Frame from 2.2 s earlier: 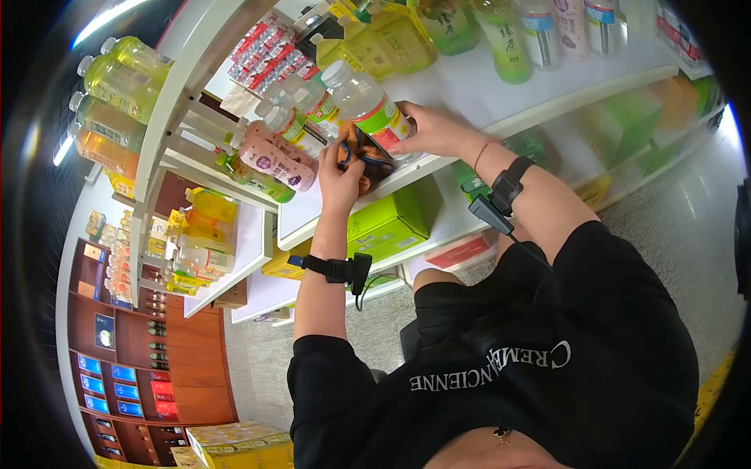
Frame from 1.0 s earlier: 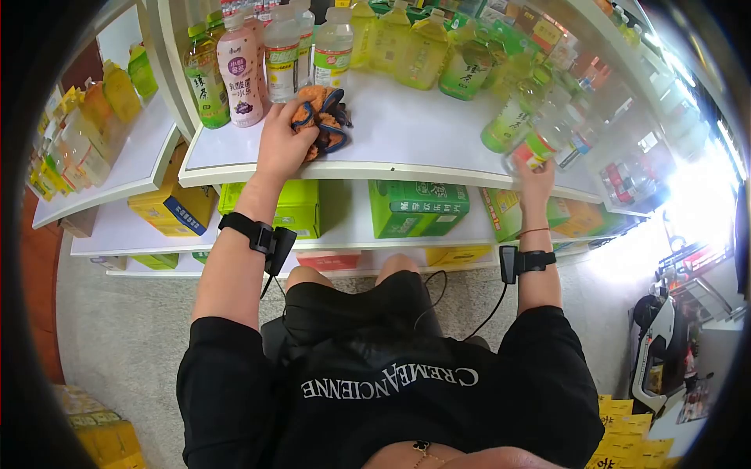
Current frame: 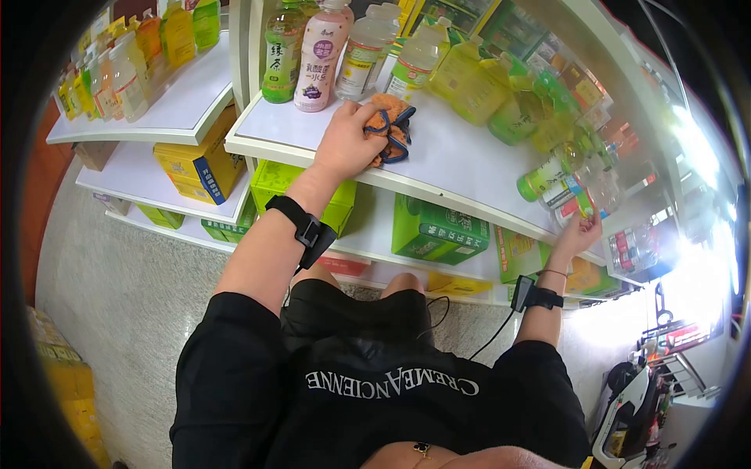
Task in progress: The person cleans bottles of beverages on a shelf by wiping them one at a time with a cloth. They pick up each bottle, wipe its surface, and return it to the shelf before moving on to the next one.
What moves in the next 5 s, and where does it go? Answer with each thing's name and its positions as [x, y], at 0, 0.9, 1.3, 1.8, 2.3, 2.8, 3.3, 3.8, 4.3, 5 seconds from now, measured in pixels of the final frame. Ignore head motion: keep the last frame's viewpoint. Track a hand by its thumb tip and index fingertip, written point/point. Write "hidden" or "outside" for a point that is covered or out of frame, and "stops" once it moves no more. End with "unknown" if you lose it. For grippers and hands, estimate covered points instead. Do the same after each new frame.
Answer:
orange cloth with dark blue trim: [388, 127] [387, 124] [383, 132] [372, 127] [393, 137] [394, 131] [397, 130] [488, 84] [431, 145] [406, 128]
pink drink bottle with white cap: [322, 59] [322, 59] [322, 59] [324, 55] [461, 75] [483, 136] [466, 129] [470, 131] [469, 128] [446, 127]
left hand: [378, 138]/[379, 107] [378, 137]/[378, 108] [378, 136]/[378, 108] [383, 137]/[378, 117] [379, 139]/[387, 110] [382, 137]/[383, 109] [384, 139]/[387, 106] [480, 97]/[481, 58] [432, 151]/[427, 120] [411, 123]/[398, 102]
right hand: [578, 209]/[596, 209] [400, 89]/[419, 83] [318, 82]/[337, 61] [309, 73]/[325, 68] [445, 81]/[450, 66] [474, 145]/[479, 130] [445, 157]/[459, 136] [442, 162]/[463, 135] [441, 164]/[462, 131] [449, 166]/[469, 131]

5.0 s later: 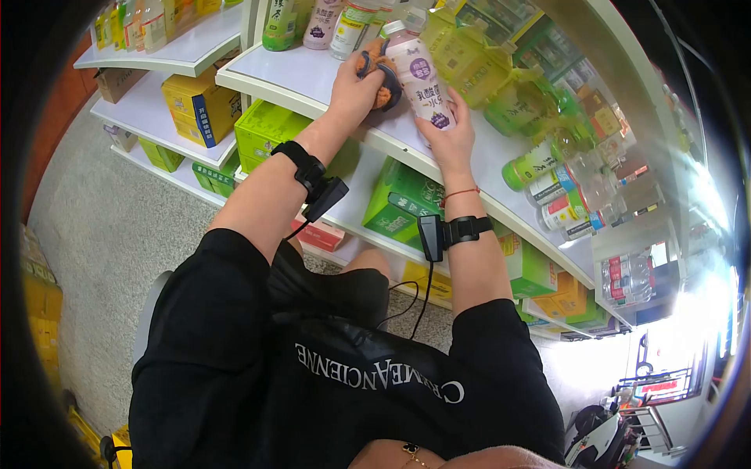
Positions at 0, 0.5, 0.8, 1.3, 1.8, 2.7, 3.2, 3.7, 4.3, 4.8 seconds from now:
orange cloth with dark blue trim: [380, 80] [364, 68] [352, 61] [394, 58] [417, 76] [386, 69] [409, 86] [405, 85] [387, 63] [417, 98]
pink drink bottle with white cap: [420, 82] [417, 99] [413, 106] [421, 113] [435, 130] [427, 116] [435, 129] [434, 131] [418, 111] [437, 138]
left hand: [383, 73]/[378, 56] [368, 67]/[346, 41] [357, 64]/[329, 42] [394, 74]/[391, 39] [425, 105]/[440, 70] [397, 91]/[397, 56] [411, 116]/[429, 88] [404, 110]/[421, 82] [389, 82]/[385, 51] [410, 127]/[437, 106]
right hand: [417, 119]/[446, 92] [420, 122]/[450, 99] [433, 115]/[459, 102] [449, 110]/[448, 107] [457, 114]/[456, 109] [461, 108]/[454, 106] [461, 109]/[453, 106] [457, 110]/[451, 107] stops

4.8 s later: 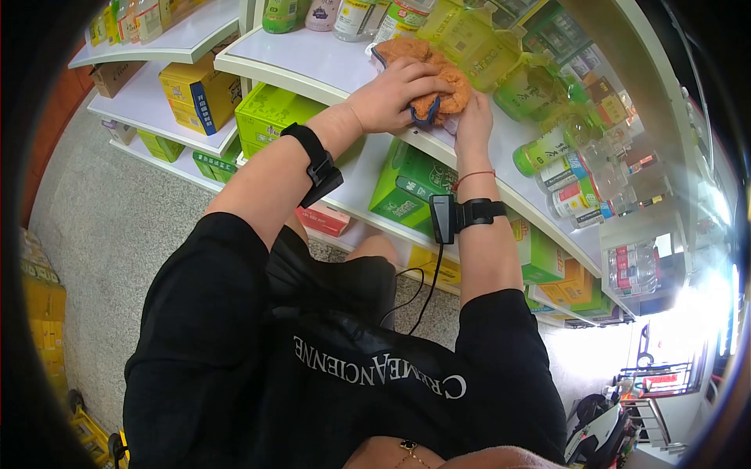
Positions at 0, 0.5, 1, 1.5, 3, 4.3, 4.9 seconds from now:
orange cloth with dark blue trim: [428, 79] [394, 41] [430, 77] [389, 36] [424, 72] [393, 46] [415, 67]
pink drink bottle with white cap: [447, 121] [428, 93] [421, 92] [426, 89] [419, 89] [427, 93] [442, 107]
left hand: [421, 109]/[449, 87] [390, 61]/[382, 24] [424, 108]/[450, 81] [389, 55]/[374, 24] [421, 110]/[449, 86] [397, 68]/[400, 35] [419, 99]/[440, 72]
right hand: [466, 91]/[459, 88] [451, 104]/[458, 87] [463, 91]/[467, 86] [436, 100]/[454, 86] [435, 107]/[453, 87] [445, 99]/[457, 86] [447, 99]/[457, 86]

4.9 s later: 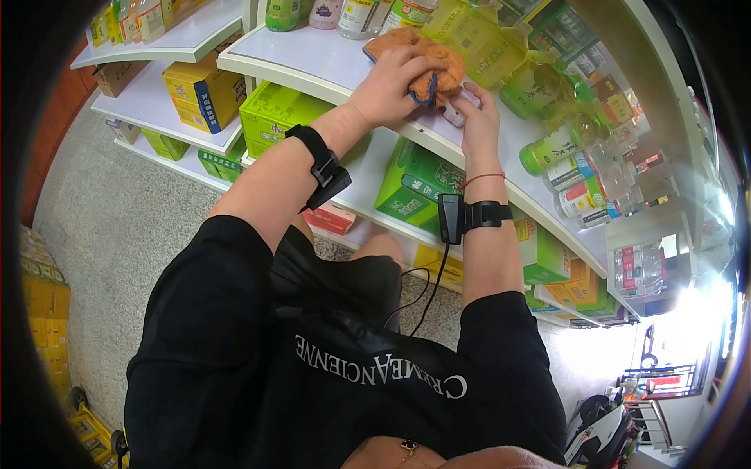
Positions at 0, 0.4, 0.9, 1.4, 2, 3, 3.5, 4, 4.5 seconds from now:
orange cloth with dark blue trim: [420, 64] [399, 43] [425, 68] [401, 51] [396, 49] [397, 48] [423, 67] [399, 52] [412, 60]
pink drink bottle with white cap: [448, 106] [432, 91] [451, 111] [440, 97] [436, 93] [435, 92] [452, 113] [440, 96] [445, 103]
left hand: [424, 97]/[446, 70] [403, 64]/[402, 31] [426, 100]/[449, 76] [407, 75]/[418, 43] [409, 73]/[419, 42] [405, 68]/[410, 37] [425, 103]/[447, 77] [411, 76]/[418, 45] [419, 84]/[430, 52]

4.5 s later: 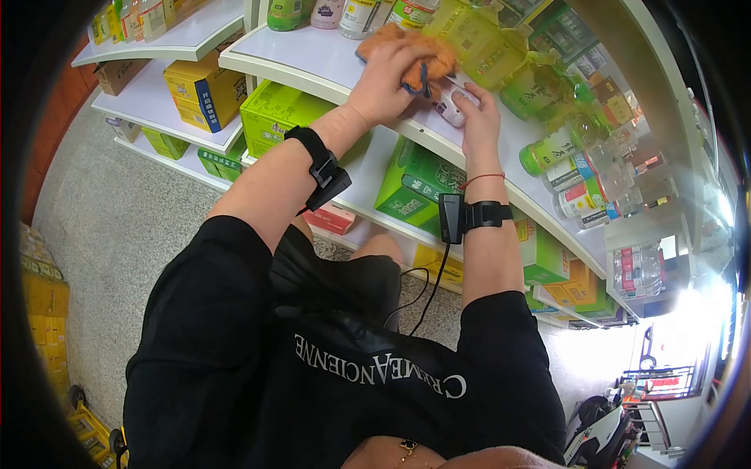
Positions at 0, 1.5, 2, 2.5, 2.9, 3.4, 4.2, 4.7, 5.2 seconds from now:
orange cloth with dark blue trim: [413, 60] [409, 58] [401, 52] [423, 70] [401, 52] [422, 69] [422, 69] [398, 49] [419, 68]
left hand: [420, 84]/[431, 52] [410, 78]/[424, 47] [407, 69]/[413, 40] [422, 102]/[443, 79] [405, 71]/[414, 43] [418, 103]/[442, 82] [419, 101]/[441, 79] [400, 67]/[407, 38] [421, 100]/[439, 74]

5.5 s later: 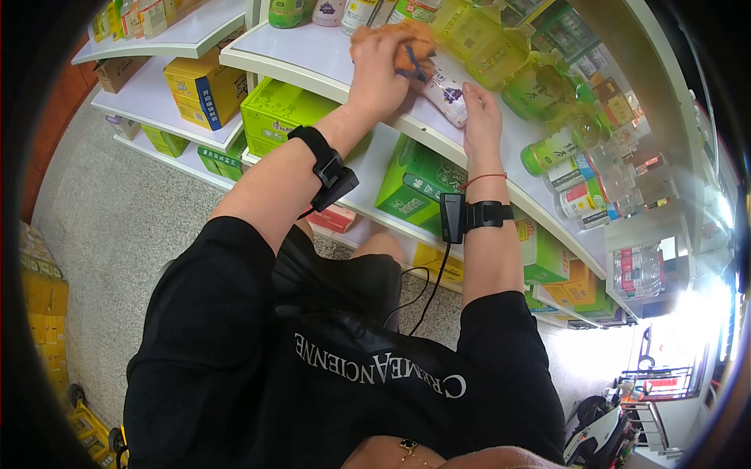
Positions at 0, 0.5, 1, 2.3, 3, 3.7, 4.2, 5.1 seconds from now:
orange cloth with dark blue trim: [400, 48] [419, 64] [400, 42] [326, 31] stops
pink drink bottle with white cap: [439, 93] [451, 109] [437, 91] [439, 67] [472, 49] [556, 126] [585, 160] [589, 157]
left hand: [407, 66]/[409, 36] [420, 89]/[437, 66] [401, 62]/[400, 30] [321, 46]/[329, 20] [319, 55]/[328, 27] stops
right hand: [465, 86]/[463, 85] [466, 86]/[462, 84] [466, 85]/[462, 85] [450, 90]/[459, 79] [455, 87]/[479, 74] [527, 126]/[539, 135] [560, 161]/[572, 172] [521, 102]/[536, 97]

